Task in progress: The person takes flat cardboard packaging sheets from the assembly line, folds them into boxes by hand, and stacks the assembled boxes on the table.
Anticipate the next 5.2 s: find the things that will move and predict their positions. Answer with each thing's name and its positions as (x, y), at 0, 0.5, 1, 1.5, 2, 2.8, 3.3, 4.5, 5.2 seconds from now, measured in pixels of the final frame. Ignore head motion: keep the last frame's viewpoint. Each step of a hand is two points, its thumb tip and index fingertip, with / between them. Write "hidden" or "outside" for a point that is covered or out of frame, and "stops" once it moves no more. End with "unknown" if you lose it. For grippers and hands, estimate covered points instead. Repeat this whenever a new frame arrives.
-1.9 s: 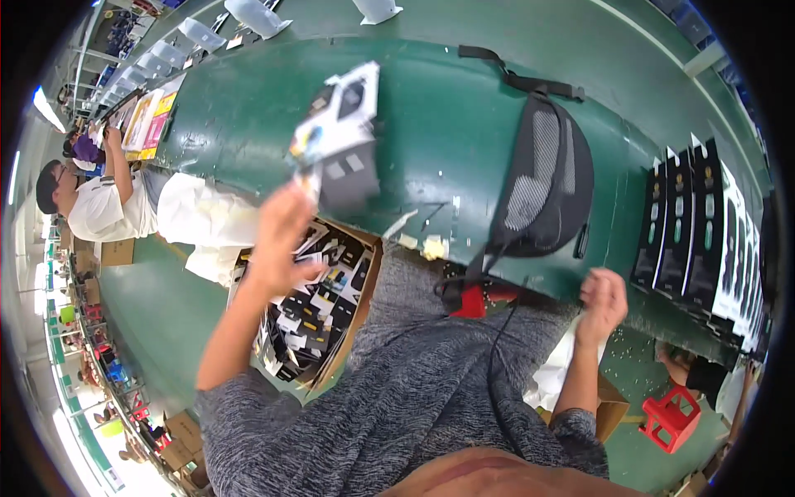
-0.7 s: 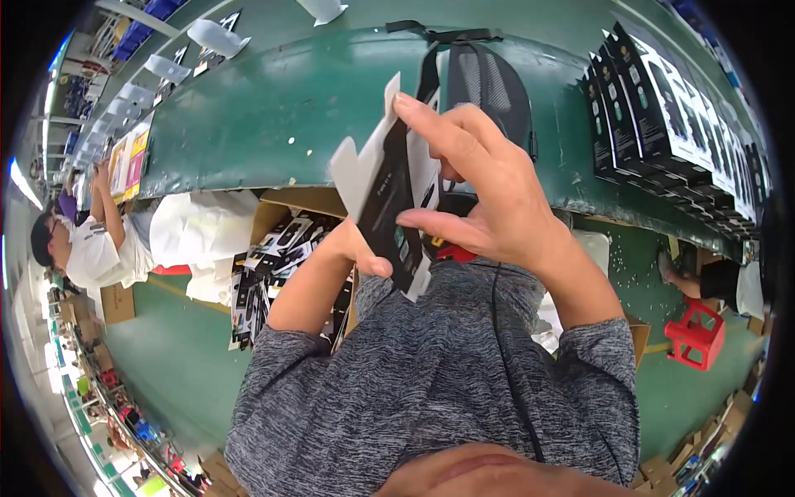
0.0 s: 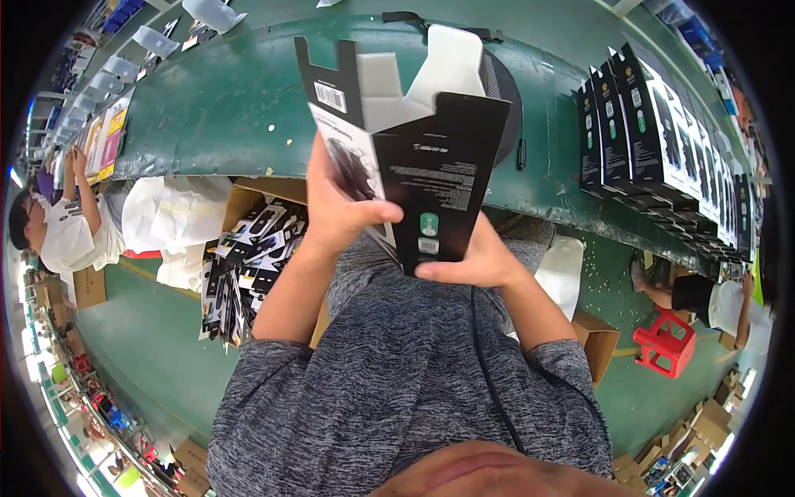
black and white cardboard speaker box: (407, 155) (379, 165) (388, 189) (412, 195) (440, 206) (411, 239) (399, 236) (427, 246) (539, 112)
left hand: (408, 206)/(352, 108) (378, 232)/(278, 124) (383, 270)/(331, 150) (427, 258)/(382, 110) (469, 260)/(497, 222) (434, 292)/(454, 185) (432, 278)/(449, 179) (453, 321)/(478, 169) (549, 171)/(583, 140)
right hand: (421, 273)/(424, 171) (384, 276)/(437, 160) (371, 251)/(422, 157) (423, 263)/(527, 142) (460, 276)/(471, 200) (449, 238)/(432, 171) (426, 220)/(421, 162) (517, 247)/(472, 191) (511, 199)/(520, 211)

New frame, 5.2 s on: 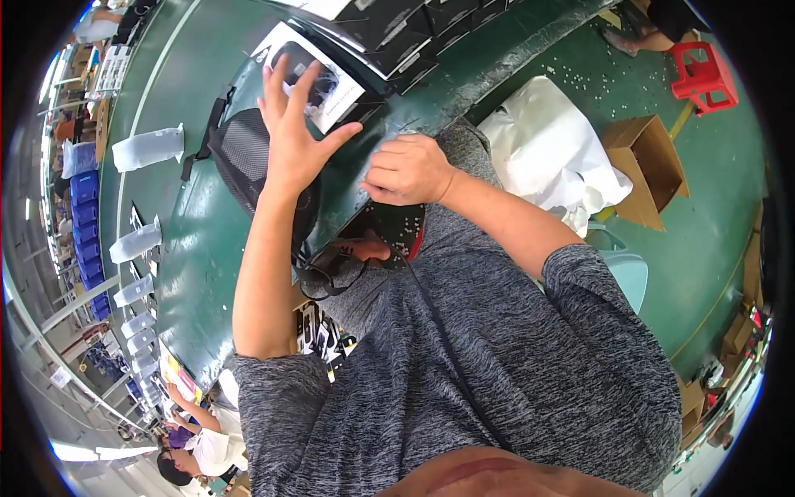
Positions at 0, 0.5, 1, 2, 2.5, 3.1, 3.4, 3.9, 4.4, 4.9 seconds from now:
black and white cardboard speaker box: (316, 80) (327, 91) (325, 55) stops
black and white cardboard speaker box: hidden hidden hidden hidden (284, 397) (297, 409) (326, 449) (347, 494) (307, 426) (294, 372)
left hand: (355, 127)/(330, 71) (348, 144)/(295, 101) (377, 364)/(367, 360) (285, 379)/(285, 378) (305, 430)/(305, 427) (364, 419)/(327, 435) (376, 427)/(316, 469) (424, 490)/(329, 469) (367, 439)/(290, 419) (327, 413)/(238, 376)
right hand: (366, 186)/(384, 183) (368, 198)/(382, 195) (364, 148)/(378, 147) (372, 132)/(389, 135) (365, 143)/(377, 148) (319, 407)/(304, 406) (367, 447)/(342, 445) (365, 481)/outside (345, 418)/(311, 426) (360, 378)/(290, 315)

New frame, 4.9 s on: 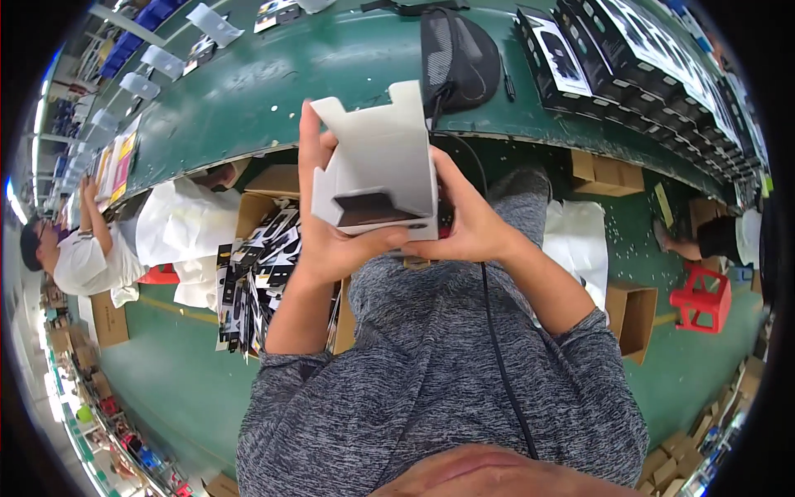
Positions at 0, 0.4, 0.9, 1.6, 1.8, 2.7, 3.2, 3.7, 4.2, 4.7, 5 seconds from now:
black and white cardboard speaker box: (376, 168) (391, 172) (438, 170) (474, 199) (478, 206) (434, 200) (436, 197) (424, 214) (363, 163) (376, 166) (403, 198)
left hand: (394, 227)/(308, 113) (420, 232)/(352, 160) (442, 236)/(393, 120) (457, 299)/(434, 228) (449, 308)/(445, 96) (453, 272)/(442, 127) (451, 282)/(433, 115) (439, 267)/(442, 145) (293, 233)/(283, 94) (233, 164)/(279, 117) (260, 160)/(301, 122)
right hand: (403, 250)/(425, 128) (422, 222)/(415, 177) (462, 223)/(469, 170) (476, 257)/(480, 232) (472, 248)/(524, 185) (435, 194)/(428, 131) (497, 196)/(438, 137) (436, 212)/(421, 160) (455, 216)/(441, 193) (485, 218)/(471, 194) (476, 260)/(459, 240)

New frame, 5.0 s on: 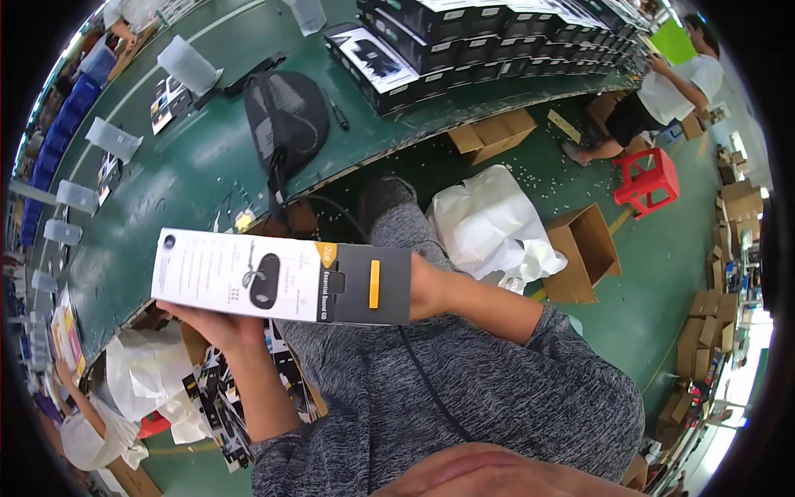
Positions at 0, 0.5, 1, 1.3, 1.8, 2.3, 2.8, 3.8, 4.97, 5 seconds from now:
black and white cardboard speaker box: (280, 278) (293, 293) (350, 327) (338, 321) (340, 37) (378, 52) (385, 60) (386, 57) (390, 56) (383, 45)
left hand: (156, 302)/(176, 250) (174, 308)/(195, 239) (225, 309)/(231, 246) (193, 298)/(202, 227) (356, 66)/(372, 2) (365, 83)/(388, 26) (404, 96)/(401, 45) (401, 81)/(397, 46) (391, 97)/(398, 36) (385, 95)/(389, 36)
right hand: (371, 299)/(346, 290) (333, 315)/(308, 305) (342, 340)/(315, 326) (380, 345)/(349, 335) (390, 226)/(380, 218) (385, 204)/(385, 204) (384, 211)/(384, 209) (380, 210)/(381, 208) (370, 214)/(371, 210) (367, 215)/(369, 212)

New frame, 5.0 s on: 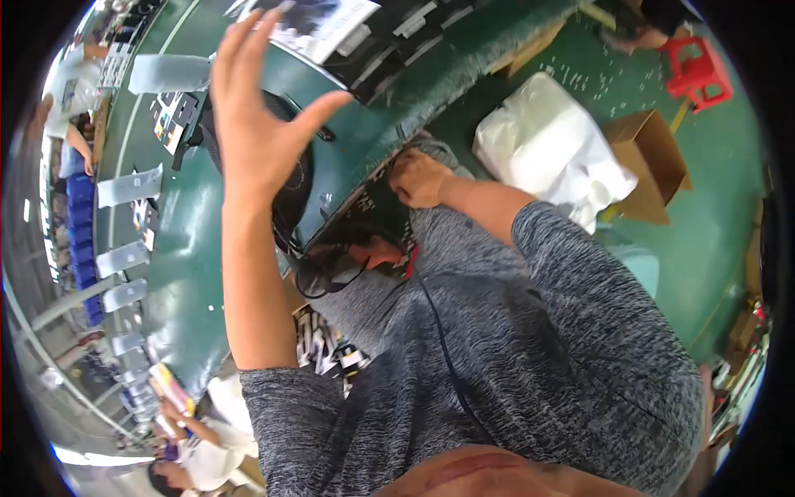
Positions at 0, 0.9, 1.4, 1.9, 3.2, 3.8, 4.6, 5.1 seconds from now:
black and white cardboard speaker box: hidden (158, 112) (186, 106) hidden (132, 261) (191, 364) (273, 352) (284, 340)
black and white cardboard speaker box: hidden (134, 222) (134, 222) (134, 222) (171, 303) (191, 326) stops
left hand: (345, 89)/(295, 10) (151, 149)/(142, 160) (157, 108)/(157, 110) (70, 255)/(64, 257) (127, 282)/(118, 278) (227, 392)/(222, 381) (331, 422)/(230, 322) (344, 411)/(277, 292)
right hand: (401, 194)/(402, 186) (410, 197)/(409, 183) (414, 194)/(415, 179) (437, 196)/(433, 180) (422, 187)/(421, 174) (470, 199)/(467, 196) (367, 345)/(301, 349) (310, 366)/(227, 383)

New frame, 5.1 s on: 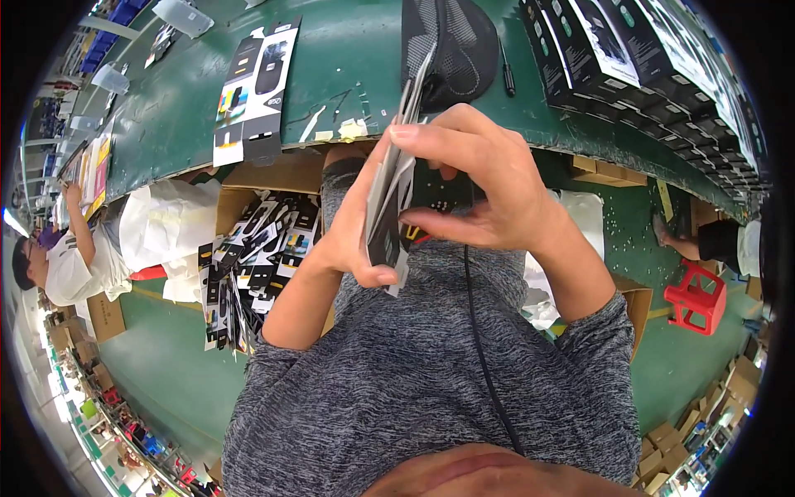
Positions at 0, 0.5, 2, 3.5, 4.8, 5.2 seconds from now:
black and white cardboard speaker box: (397, 174) (439, 176) (369, 193) (441, 216) (429, 278) (401, 237)
left hand: (398, 289)/(408, 137) (421, 287)/(426, 132) (393, 247)/(308, 157) (368, 282)/(352, 183) (392, 358)/(432, 158) (409, 242)/(422, 171)
right hand: (412, 216)/(381, 136) (444, 193)/(461, 150) (409, 232)/(417, 168) (432, 304)/(442, 224) (450, 310)/(519, 174) (413, 235)/(401, 162)

